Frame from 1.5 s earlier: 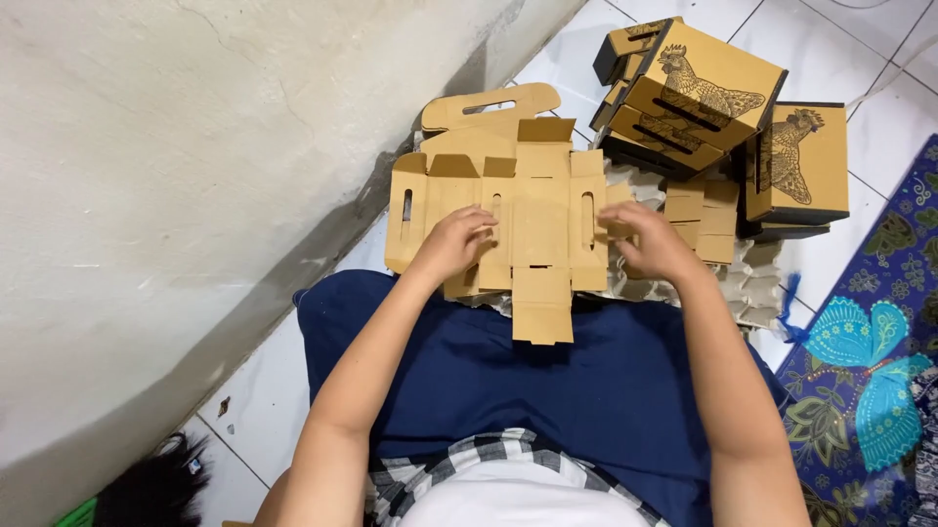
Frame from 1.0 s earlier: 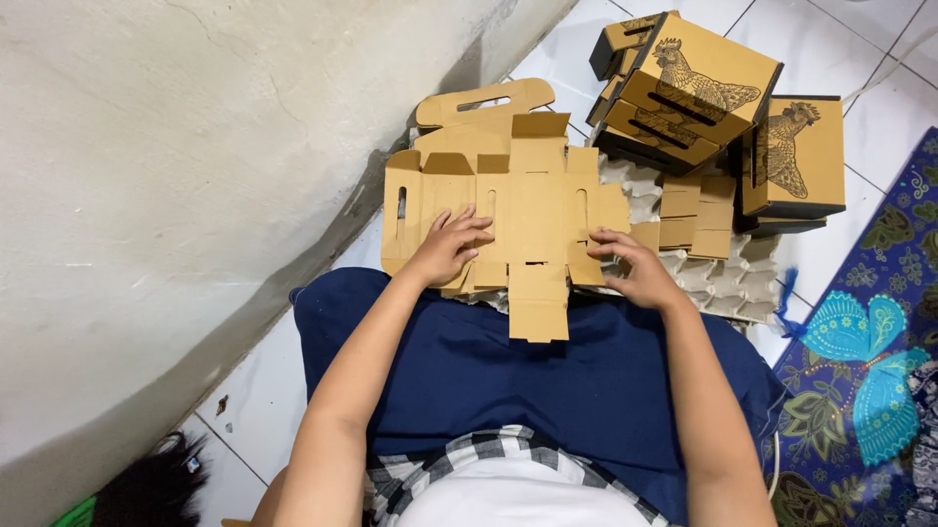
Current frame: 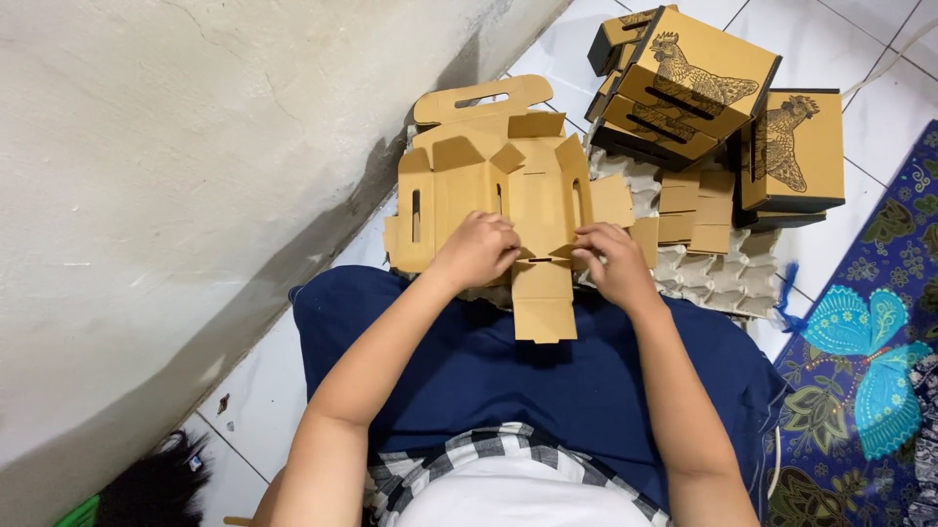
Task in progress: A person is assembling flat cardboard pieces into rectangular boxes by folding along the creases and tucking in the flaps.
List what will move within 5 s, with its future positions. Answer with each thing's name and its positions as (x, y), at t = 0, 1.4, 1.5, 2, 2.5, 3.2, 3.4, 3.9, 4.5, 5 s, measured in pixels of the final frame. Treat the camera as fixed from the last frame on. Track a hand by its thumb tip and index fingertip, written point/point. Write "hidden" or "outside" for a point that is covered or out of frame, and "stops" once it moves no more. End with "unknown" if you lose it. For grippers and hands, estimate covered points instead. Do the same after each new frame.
die-cut cardboard box with open lid: (520, 209) (518, 206) (519, 205) (518, 205) (517, 198) (515, 193) (516, 181) (512, 159) stops
left hand: (518, 254)/(515, 252) (539, 255)/(536, 253) (538, 255)/(537, 253) (536, 256)/(538, 254) (511, 222)/(503, 188) (529, 261)/(528, 254) (533, 250)/(532, 251) (522, 236)/(523, 231) (542, 235)/(520, 218) (556, 231)/(523, 217)
right hand: (573, 250)/(574, 250) (549, 343)/(559, 241) (549, 352)/(556, 250) (536, 305)/(555, 249) (544, 247)/(579, 219) (571, 237)/(595, 224) (561, 227)/(581, 218) (541, 206)/(586, 201) (540, 214)/(575, 206) (531, 223)/(555, 222)

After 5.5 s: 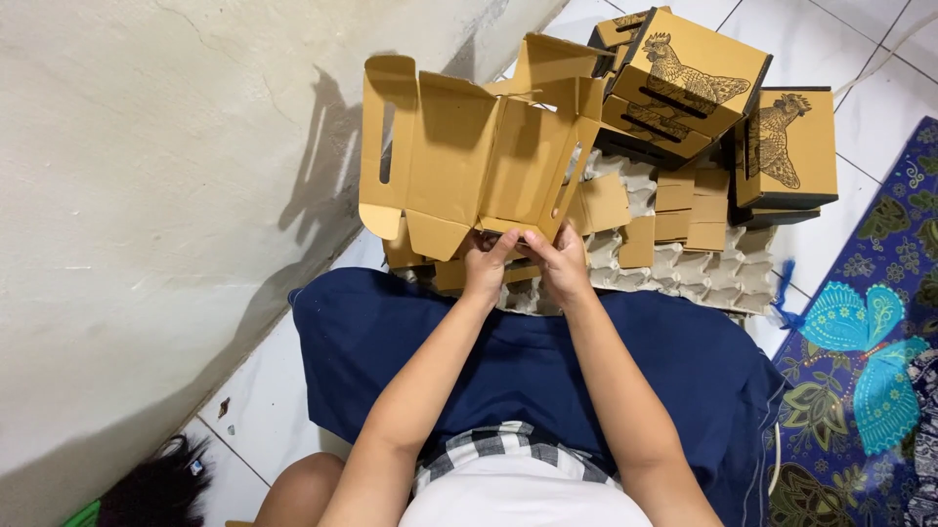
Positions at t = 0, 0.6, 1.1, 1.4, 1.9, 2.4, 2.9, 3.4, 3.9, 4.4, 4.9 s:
die-cut cardboard box with open lid: (495, 158) (493, 157) (486, 161) (483, 163) (469, 168) (511, 202) (519, 210) (512, 218) (526, 214) stops
left hand: (524, 216)/(502, 212) (487, 218)/(481, 208) (507, 219)/(493, 213) (511, 228)/(494, 212) (459, 229)/(447, 221) (456, 207)/(442, 197) (426, 179)/(425, 163) (473, 233)/(438, 199) (467, 221)/(463, 187) (458, 277)/(469, 257) (492, 258)/(488, 258)
right hand: (527, 230)/(541, 206) (512, 246)/(539, 205) (515, 243)/(537, 207) (514, 247)/(534, 209) (651, 186)/(641, 165) (558, 213)/(558, 188) (549, 226)/(550, 223) (571, 258)/(556, 213) (557, 252)/(543, 249) (538, 263)/(540, 263) (527, 259)/(532, 264)

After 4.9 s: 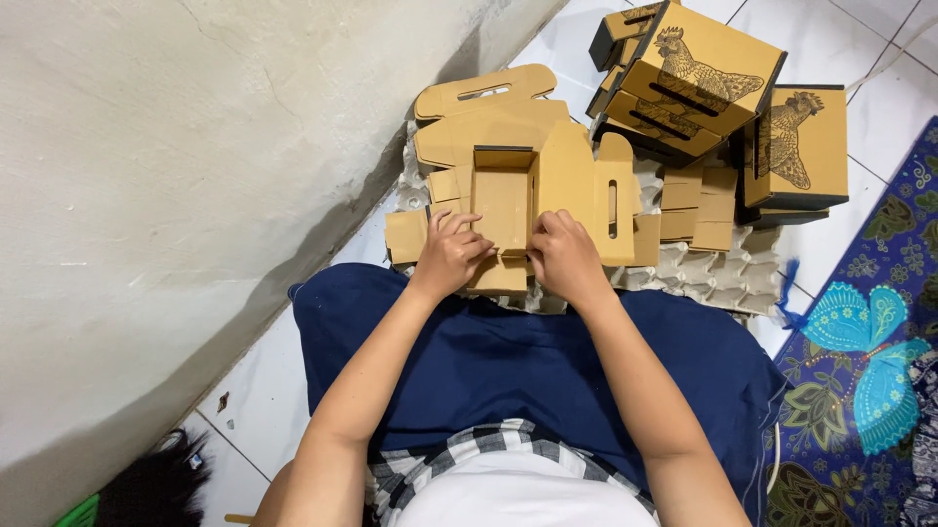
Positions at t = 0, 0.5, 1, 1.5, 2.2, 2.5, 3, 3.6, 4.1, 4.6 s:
die-cut cardboard box with open lid: (531, 202) (527, 200) (527, 202) (525, 199) (525, 196) (527, 195) (525, 193) (525, 190) (513, 177) (526, 173)
left hand: (496, 249)/(492, 250) (494, 248)/(494, 246) (495, 247)/(493, 248) (488, 234)/(496, 230) (453, 225)/(450, 204) (484, 228)/(465, 238) (481, 227)/(462, 212) (457, 224)/(472, 251) (438, 213)/(474, 203) (437, 205)/(479, 190)
right hand: (531, 251)/(536, 257) (523, 249)/(525, 253) (509, 337)/(510, 248) (508, 285)/(514, 248) (510, 249)/(509, 235) (516, 251)/(511, 239) (517, 250)/(514, 245) (525, 249)/(515, 243) (520, 247)/(505, 237) (493, 252)/(482, 237)

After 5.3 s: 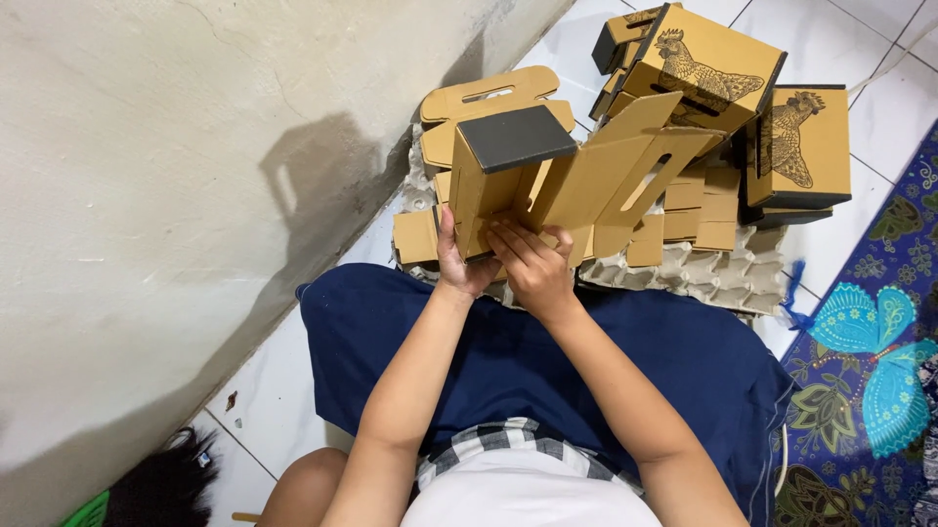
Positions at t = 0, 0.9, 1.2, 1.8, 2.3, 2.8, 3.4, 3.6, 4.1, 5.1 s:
die-cut cardboard box with open lid: (539, 179) (523, 167) (531, 171) (502, 163) (497, 200) (519, 182) (523, 187) (522, 187) (523, 182) (524, 194)
closed rooster-print box: (703, 67) (703, 67) (703, 67) (703, 67) (703, 67) (703, 67) (703, 67) (703, 74) (705, 74) (546, 112)
left hand: (441, 206)/(489, 188) (437, 207)/(477, 188) (455, 210)/(494, 208) (402, 216)/(409, 205) (424, 211)/(423, 205) (476, 209)/(469, 189) (474, 173)/(455, 180) (475, 166)/(454, 174) (470, 173)/(465, 171) (469, 181)/(462, 181)
right hand: (499, 244)/(485, 236) (491, 247)/(475, 236) (500, 237)/(482, 235) (539, 228)/(525, 239) (577, 200)/(571, 192) (562, 220)/(580, 194) (705, 142)/(720, 152) (779, 80)/(768, 116) (744, 88)/(757, 123) (587, 126)/(607, 124)

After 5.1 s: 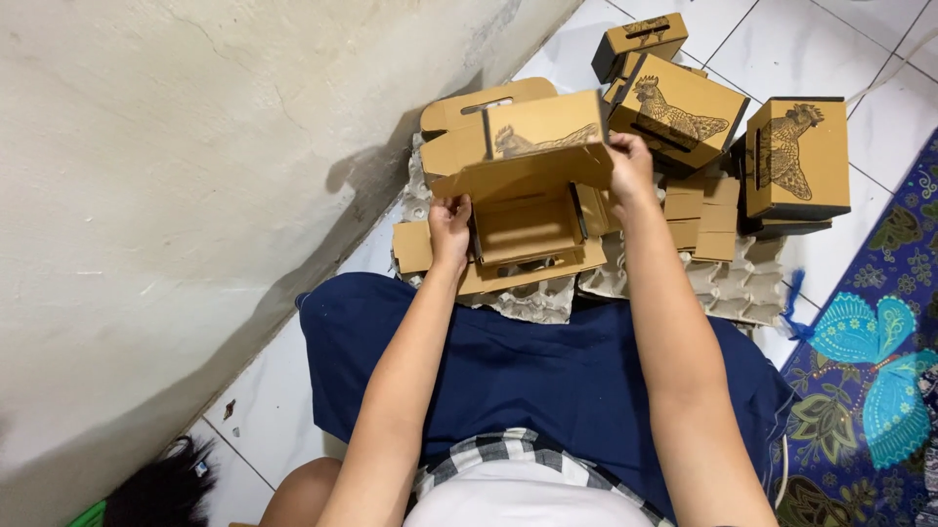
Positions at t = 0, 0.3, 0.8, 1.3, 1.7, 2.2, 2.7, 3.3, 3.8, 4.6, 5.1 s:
die-cut cardboard box with open lid: (523, 205) (524, 198) (519, 194) (525, 194) (522, 196) (523, 194) (528, 191) (532, 181) stops
long slotted cardboard divider: (683, 215) (683, 215) (683, 215) (683, 215) (683, 215) (683, 215) (683, 215) (683, 215) (704, 217) (571, 241) (568, 244)
left hand: (468, 192)/(461, 192) (467, 194)/(460, 193) (464, 189)/(446, 175) (468, 185)/(439, 176) (473, 197)/(458, 162) (484, 195)/(473, 167) (471, 212)/(463, 176) (445, 225)/(443, 190) (443, 224)/(442, 193) (547, 228)/(565, 203) (553, 237)/(537, 222)
right hand: (586, 140)/(606, 138) (591, 155)/(590, 160) (604, 142)/(571, 160) (586, 169)/(585, 171) (558, 183)/(582, 142) (535, 191)/(563, 160) (565, 181)/(574, 153) (681, 234)/(704, 232) (699, 241)/(705, 243) (588, 260)/(582, 260) (594, 223)/(597, 211)

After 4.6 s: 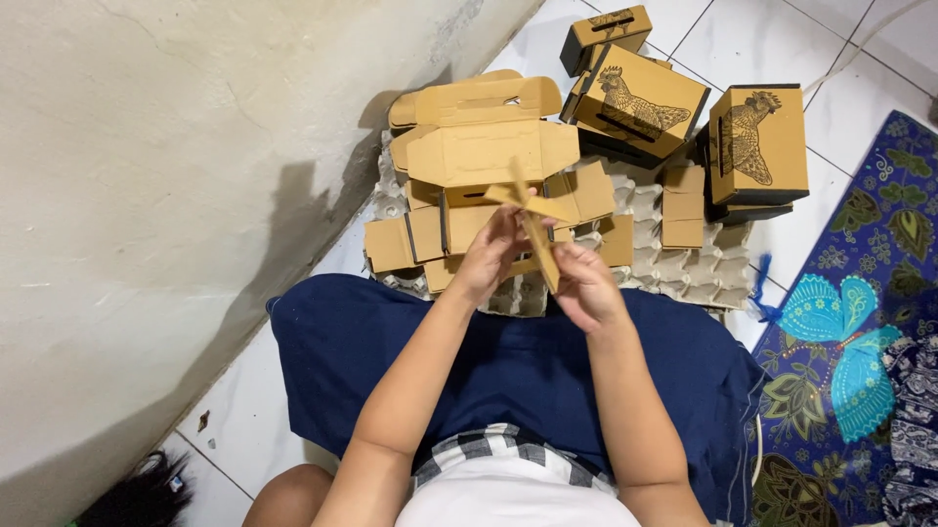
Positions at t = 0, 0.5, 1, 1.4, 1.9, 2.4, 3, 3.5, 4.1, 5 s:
long slotted cardboard divider: (536, 234) (533, 237) (542, 248) (530, 244) (519, 225) (530, 211) (480, 213) (493, 206) (496, 219) (496, 209)
short cardboard divider piece: hidden hidden (546, 205) (567, 205) (629, 244) stops
short cardboard divider piece: hidden hidden hidden hidden hidden (537, 247) (642, 228) (646, 240) stops
left hand: (513, 223)/(530, 197) (521, 232)/(506, 218) (525, 232)/(515, 218) (515, 230)/(511, 220) (499, 219)/(494, 212) (511, 223)/(508, 216) (457, 211)/(451, 204) (484, 223)/(465, 208) (478, 272)/(426, 181) (462, 216)/(457, 200)
right hand: (558, 253)/(552, 254) (559, 216)/(562, 204) (560, 221)/(571, 203) (581, 218)/(589, 215) (637, 204)/(649, 197) (548, 234)/(554, 230) (667, 210)/(672, 214) (532, 226)/(538, 215) (542, 211)/(536, 209) (535, 201)/(531, 197)

